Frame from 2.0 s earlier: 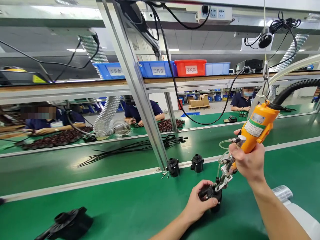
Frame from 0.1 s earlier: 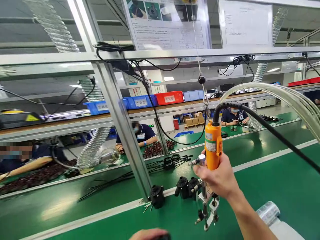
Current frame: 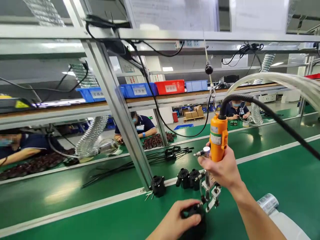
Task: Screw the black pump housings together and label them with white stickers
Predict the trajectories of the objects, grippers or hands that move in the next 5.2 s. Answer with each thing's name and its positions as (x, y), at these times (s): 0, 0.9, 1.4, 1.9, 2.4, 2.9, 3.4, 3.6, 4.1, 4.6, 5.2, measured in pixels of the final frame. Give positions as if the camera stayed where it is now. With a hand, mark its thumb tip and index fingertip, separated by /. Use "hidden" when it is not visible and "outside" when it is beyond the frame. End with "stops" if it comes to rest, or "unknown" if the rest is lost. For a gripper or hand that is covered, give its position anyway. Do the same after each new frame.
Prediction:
orange electric screwdriver: (217, 148) (220, 144) (210, 148) (238, 141) (222, 144) (208, 148) (210, 151) (225, 145) (223, 144) (215, 147) (218, 147)
black pump housing: (194, 221) (187, 204) (186, 206) (182, 212) (180, 211) (178, 210) (182, 215) (179, 216) (186, 211) (185, 209) (185, 213)
left hand: (206, 217)/(205, 210) (208, 218)/(207, 200) (209, 216)/(208, 196) (206, 207)/(206, 196) (207, 211)/(206, 201) (207, 210)/(207, 201) (206, 210)/(204, 202) (204, 214)/(199, 201) (212, 218)/(206, 201) (212, 218)/(207, 200) (209, 219)/(201, 203)
right hand: (198, 162)/(208, 149) (203, 155)/(212, 147) (191, 162)/(201, 155) (216, 149)/(227, 143) (207, 153)/(215, 145) (190, 162)/(203, 157) (193, 160)/(204, 155) (202, 155)/(215, 146) (206, 153)/(215, 147) (193, 158)/(208, 157) (200, 156)/(212, 150)

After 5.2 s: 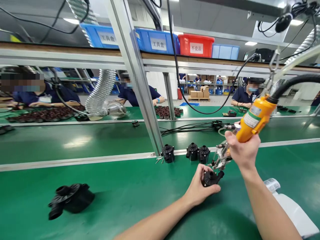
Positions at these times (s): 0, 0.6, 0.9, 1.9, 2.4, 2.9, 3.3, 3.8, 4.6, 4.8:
orange electric screwdriver: (249, 125) (261, 122) (260, 124) (266, 127) (254, 125) (249, 127) (262, 121) (257, 121) (248, 123) (235, 123)
black pump housing: (210, 180) (209, 182) (209, 180) (211, 165) (214, 158) (217, 151) (219, 146) stops
black pump housing: (74, 199) (74, 199) (74, 199) hidden hidden (181, 180) (207, 177) (208, 177) (208, 180) (208, 177)
left hand: (218, 187)/(209, 173) (215, 183)/(213, 164) (215, 183)/(215, 165) (210, 168)/(203, 162) unknown
right hand: (227, 131)/(238, 128) (236, 130)/(244, 123) (233, 133)/(242, 125) (241, 128)/(253, 122) (236, 133)/(242, 124) (228, 136)/(236, 127) (238, 129)/(245, 123) (233, 130)/(240, 124) (222, 129)/(233, 126) (211, 132)/(224, 132)

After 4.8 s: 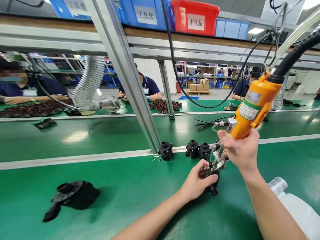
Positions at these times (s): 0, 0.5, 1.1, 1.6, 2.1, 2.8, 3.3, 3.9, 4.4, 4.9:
orange electric screwdriver: (246, 119) (257, 119) (283, 117) (251, 120) (254, 123) (278, 119) (250, 124) (283, 122) (287, 118) (251, 121)
black pump housing: (210, 179) (213, 194) (213, 190) (200, 195) (211, 202) (211, 197) (212, 197) (216, 202) (214, 191) (213, 191)
left hand: (219, 178)/(212, 171) (215, 181)/(207, 173) (218, 186)/(212, 172) (220, 187)/(212, 174) (217, 188)/(208, 173) (217, 187)/(216, 163) (217, 188)/(217, 164) (215, 187)/(205, 172) (220, 189)/(213, 170) (220, 188)/(215, 172)
right hand: (216, 130)/(231, 129) (228, 128)/(241, 123) (252, 124)/(258, 121) (221, 133)/(238, 133) (226, 129)/(239, 128) (243, 130)/(254, 121) (219, 135)/(234, 133) (244, 129)/(259, 122) (250, 128)/(257, 121) (223, 134)/(236, 133)

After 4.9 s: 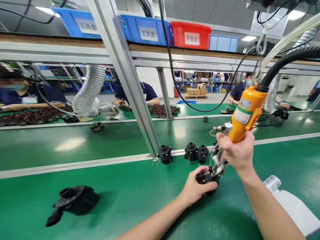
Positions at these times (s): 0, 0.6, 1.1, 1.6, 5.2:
orange electric screwdriver: (241, 123) (248, 129) (243, 131) (242, 132) (256, 125)
black pump housing: (209, 182) (207, 183) hidden hidden (222, 157)
black pump housing: (78, 201) hidden hidden (65, 205) (211, 188)
left hand: (218, 187)/(213, 173) (212, 183)/(205, 170) unknown
right hand: (218, 135)/(230, 134) (227, 132)/(237, 126) (228, 144)/(231, 137) (227, 143)/(231, 139) (229, 136)/(237, 133)

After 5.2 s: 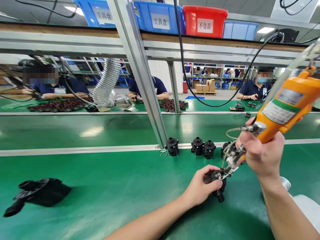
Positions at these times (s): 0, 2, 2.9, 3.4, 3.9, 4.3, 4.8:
orange electric screwdriver: (273, 120) (288, 122) (316, 123) (286, 122) (266, 124) (251, 125) (308, 123)
left hand: (224, 184)/(220, 174) (226, 194)/(222, 175) (219, 189)/(211, 173) (218, 191)/(216, 167) (219, 194)/(217, 168) (221, 193)/(219, 168) (218, 188)/(208, 172)
right hand: (240, 131)/(249, 128) (248, 132)/(257, 125) (264, 129)/(277, 123) (253, 132)/(256, 124) unknown

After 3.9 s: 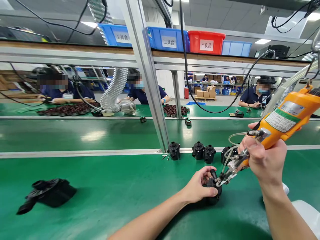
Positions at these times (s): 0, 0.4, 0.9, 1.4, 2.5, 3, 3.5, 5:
orange electric screwdriver: (259, 129) (246, 129) (294, 129) (284, 127) (283, 131) (288, 131) (294, 130) (253, 126)
black pump housing: (213, 189) (212, 190) (214, 186) (214, 187) (216, 176) (218, 166) stops
black pump housing: (53, 193) (53, 193) (53, 193) (53, 193) (53, 193) (53, 193) (179, 198) (220, 188)
left hand: (218, 196)/(216, 171) (221, 195)/(219, 172) (217, 189)/(208, 175) (222, 195)/(218, 178) (216, 180)/(211, 165) unknown

